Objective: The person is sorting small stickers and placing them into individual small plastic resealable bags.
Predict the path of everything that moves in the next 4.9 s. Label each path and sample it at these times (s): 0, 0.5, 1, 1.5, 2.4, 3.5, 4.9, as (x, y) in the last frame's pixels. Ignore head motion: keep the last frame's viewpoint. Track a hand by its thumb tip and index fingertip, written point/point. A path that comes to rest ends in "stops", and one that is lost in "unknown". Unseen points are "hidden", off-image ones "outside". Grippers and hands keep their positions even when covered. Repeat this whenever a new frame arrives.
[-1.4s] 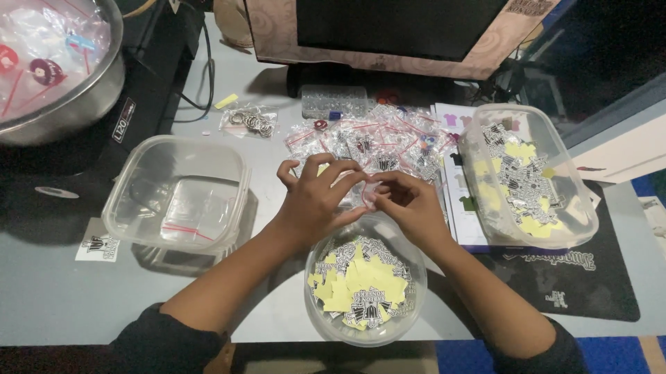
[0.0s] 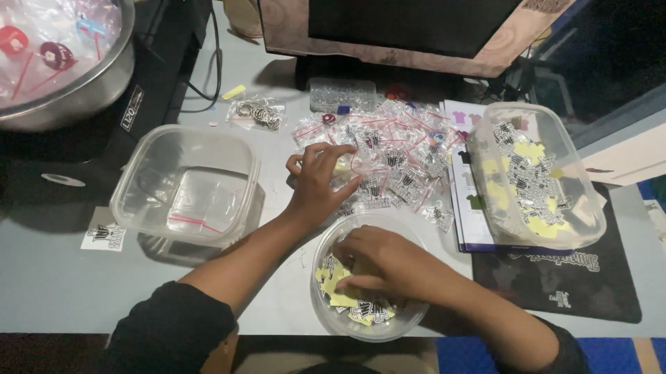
small clear zip bag with stickers: (347, 170) (349, 176) (354, 176) (361, 180) (363, 187) (368, 188) (365, 183)
black and white logo sticker: hidden (369, 249) (388, 176) (380, 179) (377, 189) (383, 181) hidden
left hand: (358, 179)/(353, 152) (360, 184)/(359, 158) (358, 187)/(360, 157) (363, 192)/(368, 163) (365, 192)/(371, 169) (374, 202)/(375, 172) (376, 199)/(373, 165)
right hand: (336, 288)/(339, 259) (370, 251)/(369, 243) (396, 180)/(402, 179) (384, 183)/(386, 183) (378, 194)/(381, 192) (373, 185)/(375, 174) (378, 182)/(375, 167)

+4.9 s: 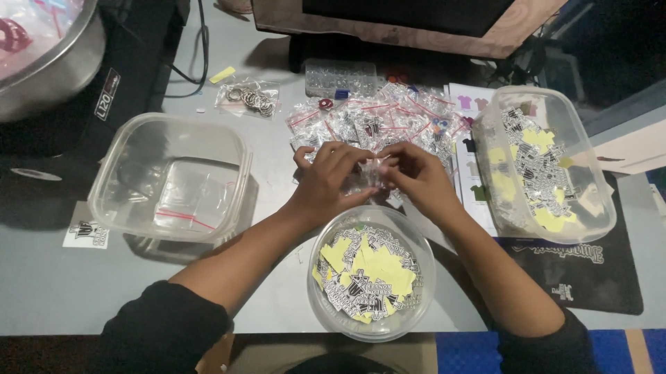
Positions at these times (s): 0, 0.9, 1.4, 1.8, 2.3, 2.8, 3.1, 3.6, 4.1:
black and white logo sticker: hidden (370, 213) (378, 164) (374, 172) (384, 175) hidden hidden hidden hidden
left hand: (376, 192)/(373, 156) (370, 191)/(366, 153) (368, 187)/(366, 150) (369, 189)/(372, 159) (376, 195)/(379, 162) (363, 179)/(366, 168) (368, 183)/(366, 176) (364, 177)/(366, 148) (362, 174)/(359, 145)
right hand: (378, 175)/(375, 158) (372, 223)/(367, 213) (377, 171)/(385, 161) (378, 178)/(379, 167) (370, 184)/(374, 173) (377, 187)/(388, 180) (373, 191)/(384, 182) (380, 182)/(388, 175) (378, 186)/(383, 175)

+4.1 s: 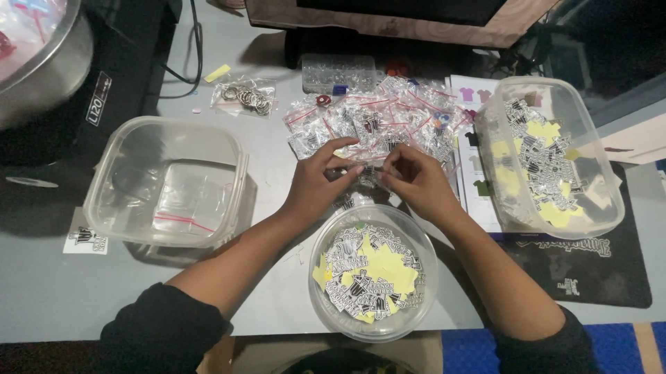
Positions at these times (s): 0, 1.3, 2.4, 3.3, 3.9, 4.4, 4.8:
small clear zip bag with stickers: (368, 177) (373, 171) (354, 169) (356, 170) (361, 171) (364, 177) (368, 178)
black and white logo sticker: hidden hidden hidden (344, 282) (390, 154) (385, 167) (381, 170)
left hand: (362, 172)/(360, 143) (374, 190)/(378, 153) (367, 181)/(366, 156) (369, 185)/(365, 155) (369, 188)/(371, 150) (375, 199)/(376, 158) (375, 202)/(379, 160)
right hand: (380, 184)/(384, 173) (371, 176)/(372, 166) (320, 303)/(323, 282) (347, 278)/(347, 275) (388, 169)/(396, 160) (376, 182)/(373, 161) (380, 182)/(376, 175)

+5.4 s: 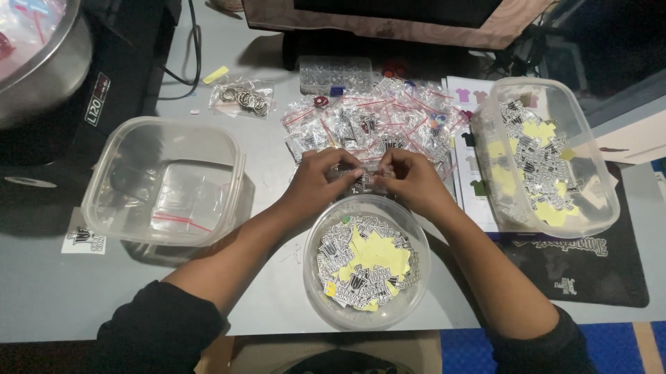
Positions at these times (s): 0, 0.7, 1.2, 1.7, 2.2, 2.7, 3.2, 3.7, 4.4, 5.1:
small clear zip bag with stickers: (365, 180) (366, 170) (366, 171) (361, 175) (365, 176) (364, 166) (369, 178) (369, 178) hidden hidden
square clear plastic tub: (163, 183) (163, 183) (163, 183) (163, 183) (163, 183) (163, 183) (163, 183) (163, 183) (163, 183) (186, 187)
left hand: (361, 178)/(361, 170) (359, 174)/(361, 150) (360, 171)/(358, 151) (355, 166)/(349, 161) (361, 175)/(362, 163) (351, 160)/(347, 141) (336, 155)/(333, 134) (339, 167)/(325, 164) (354, 172)/(364, 165) (223, 247)/(242, 223)
right hand: (372, 189)/(378, 180) (384, 175)/(383, 164) (383, 176)/(385, 166) (373, 183)/(382, 174) (374, 181)/(380, 175) (384, 165)/(383, 158) (416, 139)/(421, 123) (370, 171)/(375, 132) (462, 156)/(471, 131) (424, 165)/(434, 153)

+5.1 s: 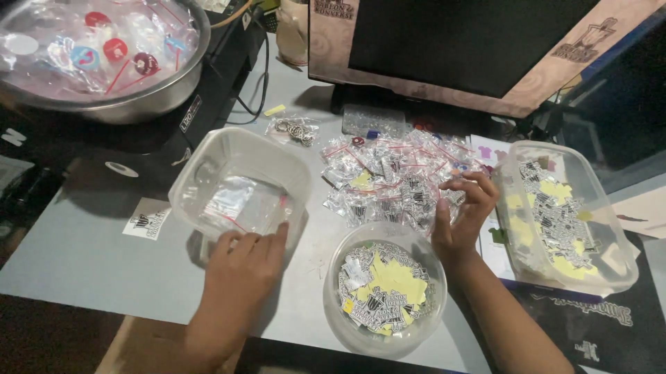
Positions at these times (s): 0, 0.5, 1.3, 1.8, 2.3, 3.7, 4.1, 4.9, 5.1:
empty clear zip bag with red seal: hidden (282, 221) (254, 224) (359, 195) (430, 193) (404, 218) (406, 224) (401, 210) (399, 209)
square clear plastic tub: (240, 190) (284, 218) (276, 216) (260, 204) (241, 174) stops
left hand: (262, 244)/(282, 225) (288, 279)/(305, 259) (279, 276)/(290, 277) (265, 266)/(288, 248) (235, 227)/(259, 192) (404, 216)/(401, 216) (404, 224)/(395, 226) (400, 203)/(400, 201) (397, 199)/(395, 198)
right hand: (444, 198)/(453, 188) (361, 246)/(355, 226) (275, 225)/(265, 224) (388, 196)/(394, 183) (452, 184)/(441, 184) (403, 219)/(406, 219) (404, 225)/(407, 227) (402, 221)/(412, 213) (412, 214)/(424, 201)

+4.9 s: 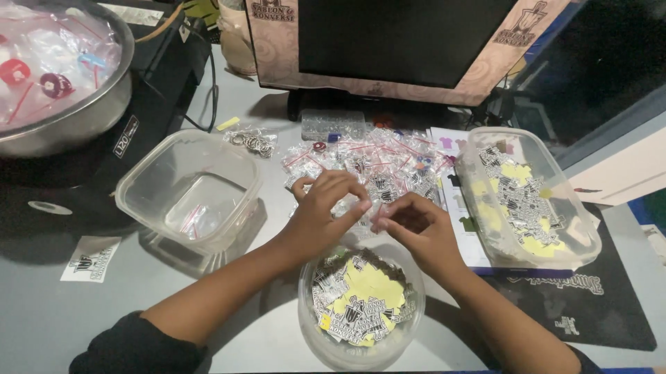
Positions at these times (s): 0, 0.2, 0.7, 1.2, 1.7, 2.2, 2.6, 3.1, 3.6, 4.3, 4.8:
empty clear zip bag with red seal: (368, 213) (367, 211) (367, 212) (362, 209) (362, 215) (361, 212) (365, 216) (364, 214) (362, 205) (359, 216) (342, 207)
left hand: (366, 206)/(367, 203) (363, 202)/(361, 200) (369, 212)/(368, 204) (372, 220)/(370, 185) (372, 224)/(369, 197) (374, 223)/(374, 192) (364, 223)/(372, 220) (368, 217)/(366, 215) (371, 227)/(374, 175) (373, 224)/(372, 202) (360, 217)/(356, 187)
right hand: (371, 224)/(380, 214) (381, 215)/(392, 200) (382, 221)/(378, 202) (381, 219)/(381, 198) (381, 224)/(377, 216) (395, 220)/(377, 220) (394, 223)/(377, 217) (385, 221)/(376, 214) (385, 220)/(378, 216) (391, 225)/(368, 207) (376, 243)/(374, 232)

